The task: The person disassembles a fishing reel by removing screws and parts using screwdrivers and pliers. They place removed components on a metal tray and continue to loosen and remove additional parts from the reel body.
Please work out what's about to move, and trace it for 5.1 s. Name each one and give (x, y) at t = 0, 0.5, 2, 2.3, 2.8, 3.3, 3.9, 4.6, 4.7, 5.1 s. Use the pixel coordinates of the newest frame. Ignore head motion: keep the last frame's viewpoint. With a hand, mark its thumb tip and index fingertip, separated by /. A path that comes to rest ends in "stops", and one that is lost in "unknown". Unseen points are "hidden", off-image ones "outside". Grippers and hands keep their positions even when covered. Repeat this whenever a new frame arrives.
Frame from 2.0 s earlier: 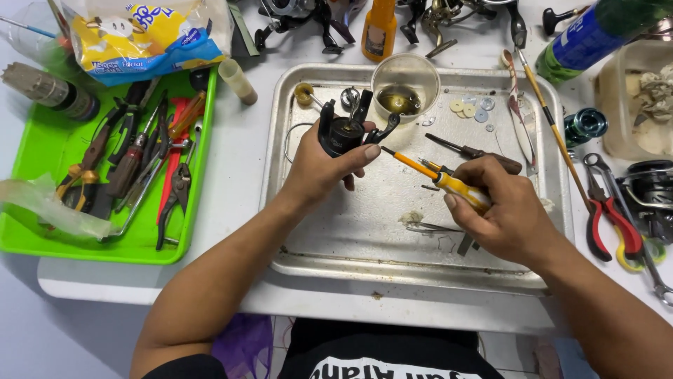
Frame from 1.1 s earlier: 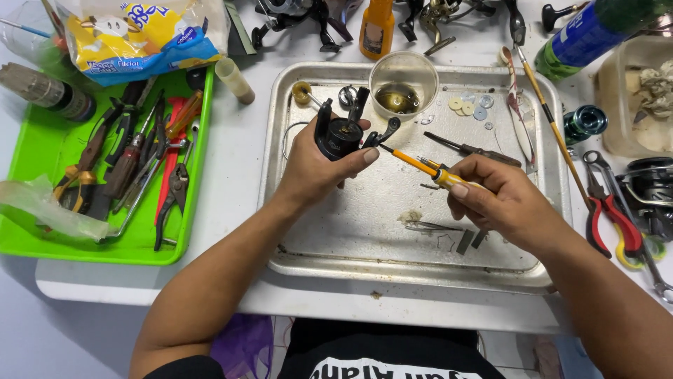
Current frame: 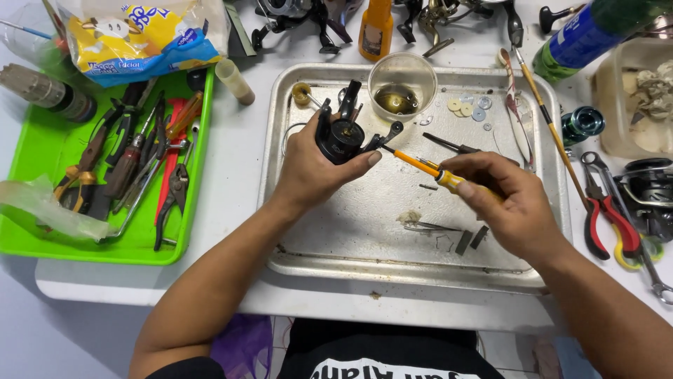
black fishing reel body: (343, 136) (344, 140) (345, 144) (352, 151) (360, 159) (363, 161) (366, 164) (363, 162) (362, 161) (353, 153)
yellow screwdriver: (443, 177) (438, 186) (428, 193) (425, 193) (433, 199) (429, 197) (430, 193) (452, 191) (450, 191) hidden
curved black bail arm: (390, 134) (388, 146) (387, 150) (393, 158) (402, 167) (405, 169) (410, 172) (407, 170) (406, 170) (397, 162)
left hand: (377, 156)/(354, 126) (381, 164)/(345, 115) (386, 161)/(329, 141) (392, 170)/(344, 142) (400, 178)/(350, 152) (403, 181)/(353, 153) (405, 186)/(357, 154) (406, 187)/(358, 154) (403, 185)/(356, 152) (394, 174)/(348, 138)
right hand: (459, 186)/(444, 166) (447, 196)/(432, 183) (425, 207)/(435, 194) (433, 192)/(421, 192) (424, 203)/(430, 198) (424, 200)/(430, 195) (426, 193)/(429, 191) (428, 181)/(426, 181) (426, 183)/(422, 180) (418, 192)/(409, 182)

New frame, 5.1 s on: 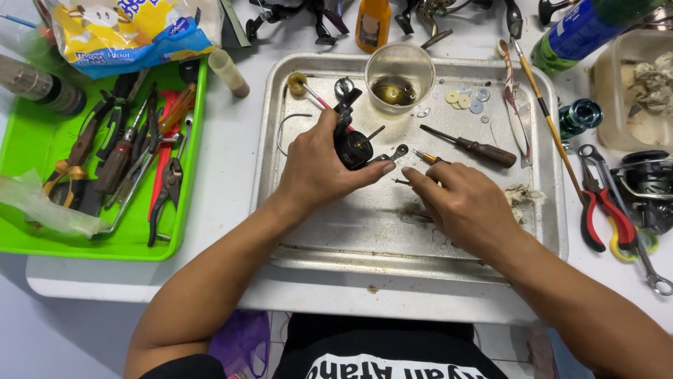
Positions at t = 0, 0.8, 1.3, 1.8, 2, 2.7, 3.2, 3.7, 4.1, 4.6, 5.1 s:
black fishing reel body: (351, 145) (333, 127) (331, 125) (347, 142) (355, 148) (361, 152) stops
curved black bail arm: (396, 154) (378, 129) (376, 128) (392, 157) (385, 165) (387, 168) (388, 171) stops
left hand: (394, 166)/(346, 130) (374, 141)/(326, 127) (372, 140)/(321, 126) (386, 171)/(346, 104) (391, 172)/(349, 119) (387, 178)/(352, 136) (388, 180)/(352, 137) (392, 183)/(351, 136) (396, 178)/(353, 140) (396, 185)/(357, 138) (391, 185)/(354, 137)
right hand: (417, 184)/(408, 175) (433, 82)/(450, 89) (418, 47)/(441, 64) (395, 174)/(400, 169) (394, 160)/(397, 176) (396, 153)/(411, 184) (396, 162)/(411, 186) (399, 164)/(415, 189) (400, 167)/(416, 190) (392, 170)/(401, 176) (399, 160)/(396, 191)

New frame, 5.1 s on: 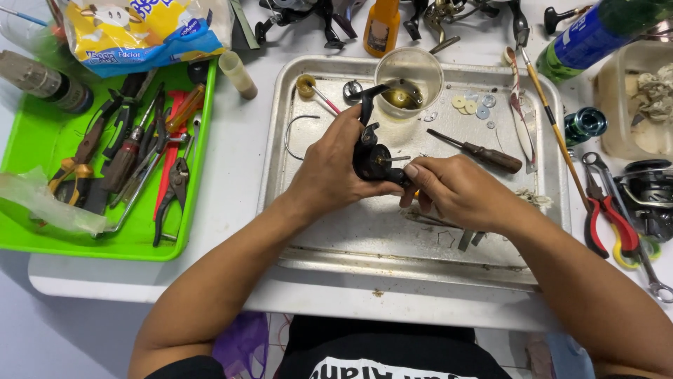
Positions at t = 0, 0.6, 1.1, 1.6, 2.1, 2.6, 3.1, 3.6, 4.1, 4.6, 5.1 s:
black fishing reel body: (371, 157) (351, 131) (348, 128) (348, 128) (354, 137) (357, 145) (352, 144) (350, 140) (353, 142) (362, 149) (367, 159)
small black and orange screwdriver: (448, 168) (448, 168) (448, 168) (448, 168) (448, 168) (448, 168) (448, 168) (448, 168) (456, 152) (463, 132) (460, 138)
curved black bail arm: (402, 178) (417, 183) (403, 179) (408, 164) (398, 158) stops
left hand: (400, 189)/(364, 140) (388, 171)/(359, 125) (377, 152)/(361, 123) (368, 146)/(361, 120) (355, 125)/(366, 127) (346, 123)/(377, 134) (336, 107)/(371, 132) (341, 125)/(368, 111) (356, 149)/(365, 111) (350, 141)/(396, 128) (336, 126)/(395, 132)
right hand: (408, 164)/(404, 195) (429, 183)/(397, 172) (433, 195)/(389, 162) (420, 172)/(397, 150) (433, 157)/(413, 126) (410, 167)/(414, 169) (440, 205)/(439, 193) (459, 173)/(470, 161) (447, 163)/(454, 150) (457, 140)/(446, 132) (440, 145)/(428, 149)

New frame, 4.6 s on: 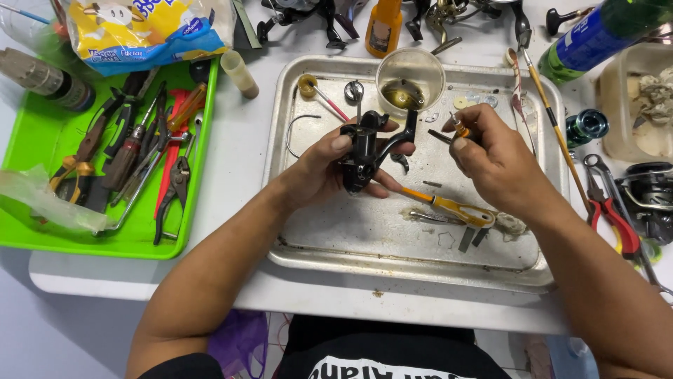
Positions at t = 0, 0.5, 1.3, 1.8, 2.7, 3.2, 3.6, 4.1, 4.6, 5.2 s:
black fishing reel body: (364, 149) (369, 159) (360, 158) (353, 155) (344, 141) (344, 141) (344, 140) (344, 140) (342, 136) (343, 135)
yellow screwdriver: (439, 201) (439, 201) (439, 201) (439, 201) (445, 165) (439, 169) (443, 168) (441, 167) (446, 169) (455, 159)
small black and orange screwdriver: (465, 133) (461, 139) (462, 143) (442, 173) hidden hidden hidden hidden hidden hidden
small black bail holder cap: hidden (406, 130) (379, 146) (369, 145) (361, 127) (365, 132) (366, 131) (367, 132) (371, 138) (373, 134)
left hand: (352, 141)/(398, 129) (338, 126)/(397, 132) (353, 139)/(373, 121) (358, 159)/(359, 77) (349, 133)/(346, 79) (355, 135)/(351, 83) (354, 134)/(346, 111) (354, 133)/(345, 111) (364, 142)/(345, 114) (366, 139)/(346, 117)
right hand: (458, 141)/(448, 132) (442, 146)/(429, 150) (458, 132)/(438, 140) (425, 197)/(451, 183) (447, 185)/(441, 161) (439, 189)/(434, 163) (438, 172)/(439, 152) (437, 184)/(436, 163) (439, 186)/(433, 165) (455, 148)/(423, 146)

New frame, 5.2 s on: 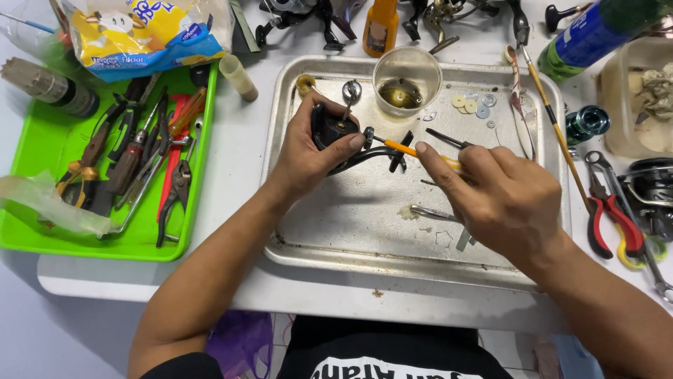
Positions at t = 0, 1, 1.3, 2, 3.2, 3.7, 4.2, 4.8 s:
black fishing reel body: (339, 136) (338, 135) (336, 135) (341, 137) (348, 139) (353, 143) (355, 147) (347, 141)
yellow screwdriver: (436, 159) (432, 174) (427, 156) (436, 165) (432, 165) (438, 175) stops
small black bail holder cap: (368, 135) (369, 137) (367, 135) (372, 138) (378, 144) (389, 153) (391, 156) (378, 147)
left hand: (361, 140)/(341, 118) (361, 142)/(340, 116) (358, 139)/(339, 116) (366, 141)/(344, 115) (373, 148)/(352, 122) (379, 157)/(358, 129) (383, 161)/(361, 133) (371, 150)/(350, 123)
right hand: (450, 148)/(418, 146) (431, 183)/(415, 176) (423, 156)/(424, 153) (432, 179)/(426, 159) (429, 164)/(429, 164) (425, 178)/(430, 169) (415, 178)/(416, 163) (426, 172)/(424, 164)

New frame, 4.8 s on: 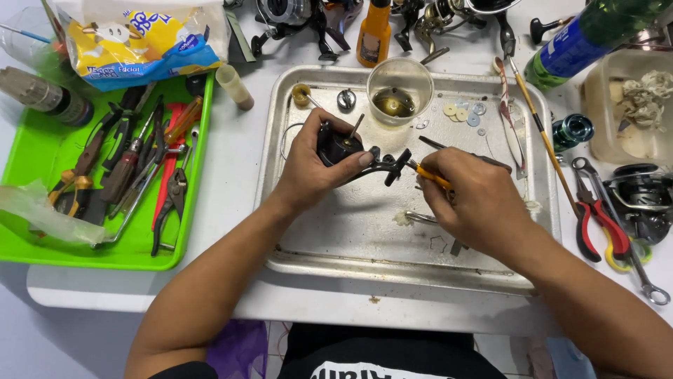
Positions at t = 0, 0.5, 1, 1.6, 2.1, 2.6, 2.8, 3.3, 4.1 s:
black fishing reel body: (344, 149) (328, 141) (314, 135) (308, 134) (330, 141) (319, 140) (309, 136) (328, 148) (331, 139)
yellow screwdriver: (436, 180) (455, 193) (451, 192) (452, 88) (404, 147) (450, 119) (444, 124) (457, 123) (447, 175)
small black bail holder cap: (374, 155) (356, 134) (335, 118) (316, 109) (358, 135) (407, 113) (426, 129) (413, 147) (413, 147)
left hand: (368, 158)/(346, 132) (348, 135)/(327, 118) (328, 119)/(310, 110) (303, 106)/(295, 103) (347, 136)/(331, 119) (319, 118)/(318, 112) (269, 103)/(301, 104) (302, 111)/(328, 115) (305, 118)/(320, 108)
right hand: (422, 179)/(420, 172) (458, 206)/(462, 213) (460, 200)/(465, 205) (430, 103)/(436, 95) (361, 164)/(368, 115) (410, 127)/(408, 104) (427, 144)/(427, 122) (423, 130)/(429, 126) (432, 159)/(416, 168)

